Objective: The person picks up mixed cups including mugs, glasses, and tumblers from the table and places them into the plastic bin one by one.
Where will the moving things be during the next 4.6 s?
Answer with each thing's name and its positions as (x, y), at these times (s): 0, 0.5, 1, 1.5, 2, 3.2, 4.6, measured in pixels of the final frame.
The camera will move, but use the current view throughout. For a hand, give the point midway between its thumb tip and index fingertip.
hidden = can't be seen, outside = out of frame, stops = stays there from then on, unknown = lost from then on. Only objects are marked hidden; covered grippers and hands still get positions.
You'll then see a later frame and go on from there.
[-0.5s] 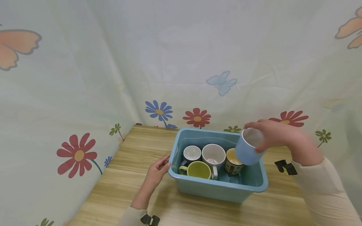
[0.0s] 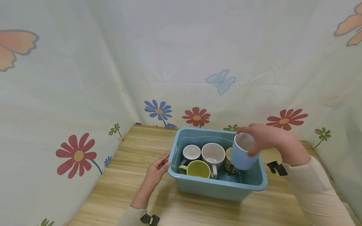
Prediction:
light blue mug with white interior: (244, 151) (235, 158) (232, 161) (232, 165) (230, 166) (230, 169) (228, 171)
right hand: (236, 144) (228, 151) (224, 155) (223, 159) (222, 162) (221, 164) (219, 169)

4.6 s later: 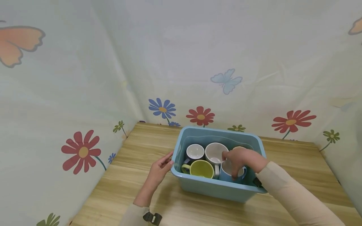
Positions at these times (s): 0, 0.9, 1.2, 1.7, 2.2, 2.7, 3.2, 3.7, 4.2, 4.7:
right hand: (223, 169) (227, 172) (226, 172) (223, 173) (225, 174) (228, 178) (228, 179) (227, 173) (225, 168) (223, 161)

